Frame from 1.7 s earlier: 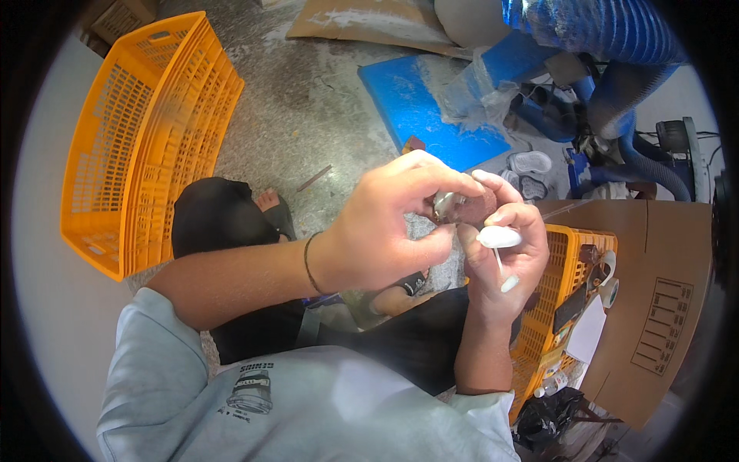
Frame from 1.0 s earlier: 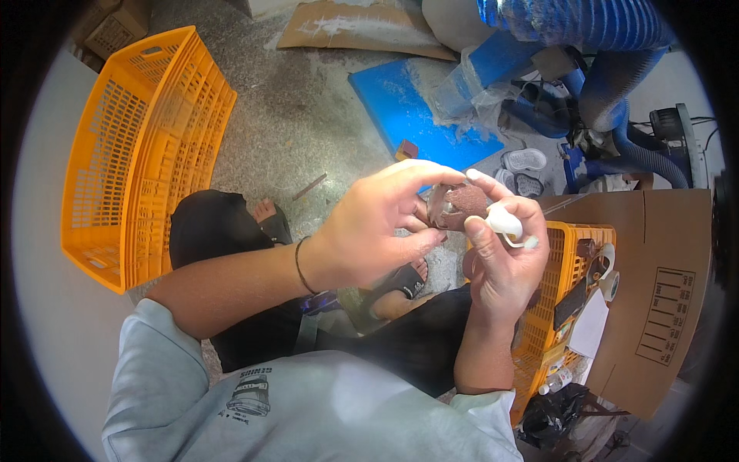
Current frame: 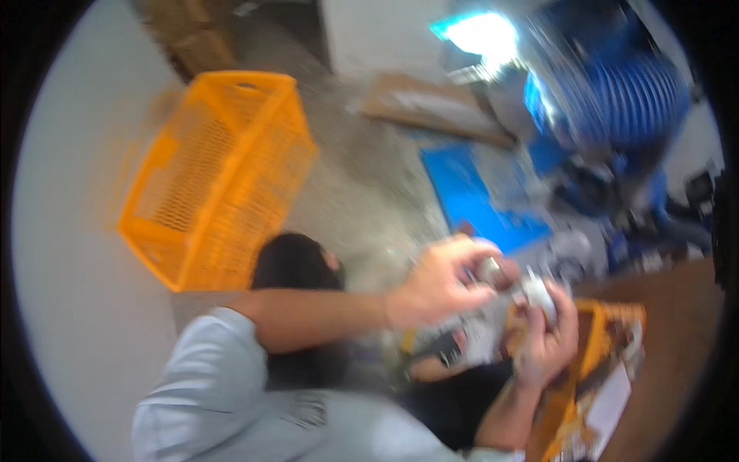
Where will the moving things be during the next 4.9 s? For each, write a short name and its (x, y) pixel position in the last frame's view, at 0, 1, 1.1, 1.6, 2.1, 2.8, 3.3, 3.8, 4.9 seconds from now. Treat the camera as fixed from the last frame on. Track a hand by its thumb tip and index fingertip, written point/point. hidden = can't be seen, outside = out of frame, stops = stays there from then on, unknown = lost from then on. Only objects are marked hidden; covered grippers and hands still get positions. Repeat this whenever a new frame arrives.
small white glue bottle: (538, 299) (520, 308) (516, 307) (513, 306) (510, 304) (510, 304) (510, 304) (508, 302) (528, 303)
left hand: (487, 291)/(497, 258) (484, 290)/(495, 245) stops
right hand: (530, 301)/(546, 285) (507, 310)/(524, 296) (505, 310)/(521, 295) (503, 308)/(517, 292) (503, 308)/(511, 295) unknown

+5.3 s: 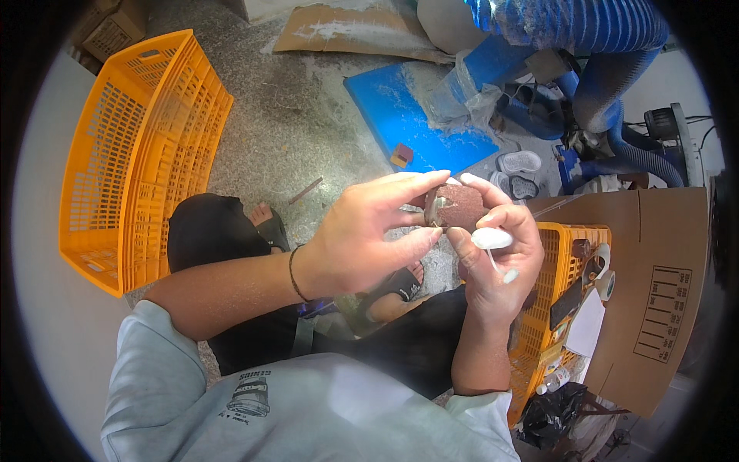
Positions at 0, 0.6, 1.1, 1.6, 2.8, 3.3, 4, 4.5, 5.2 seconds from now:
small white glue bottle: (492, 238) (481, 242) (479, 239) (479, 235) stops
right hand: (452, 235)/(485, 222) (440, 238)/(477, 226) (440, 235)/(475, 224) (438, 232)/(474, 224) stops

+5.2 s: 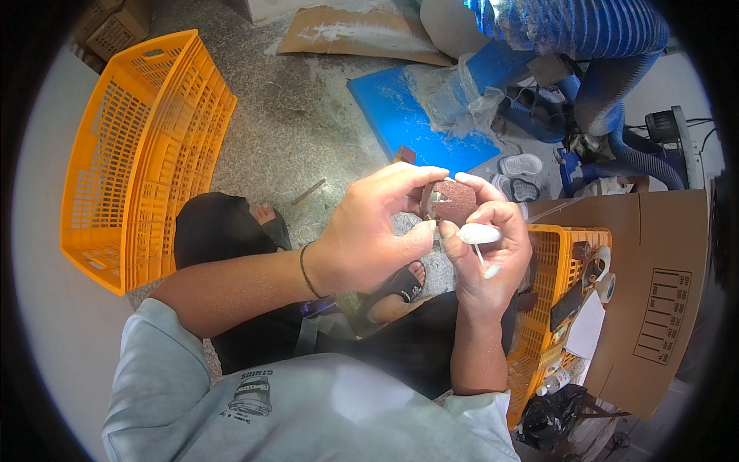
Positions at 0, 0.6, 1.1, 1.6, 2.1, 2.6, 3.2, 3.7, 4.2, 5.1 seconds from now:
reddish-brown sanding drum: (448, 202) (453, 203) (452, 202) (455, 203) (451, 204) (451, 204) (452, 204) (451, 204) (448, 199) (438, 189)
left hand: (430, 227)/(448, 175) (432, 228)/(451, 175) (434, 226)/(449, 176) (439, 230)/(448, 180) (430, 233)/(448, 178) (430, 233)/(448, 178) (432, 232)/(450, 178) (430, 233)/(449, 180) (433, 222)/(447, 174) (426, 215)/(432, 164)

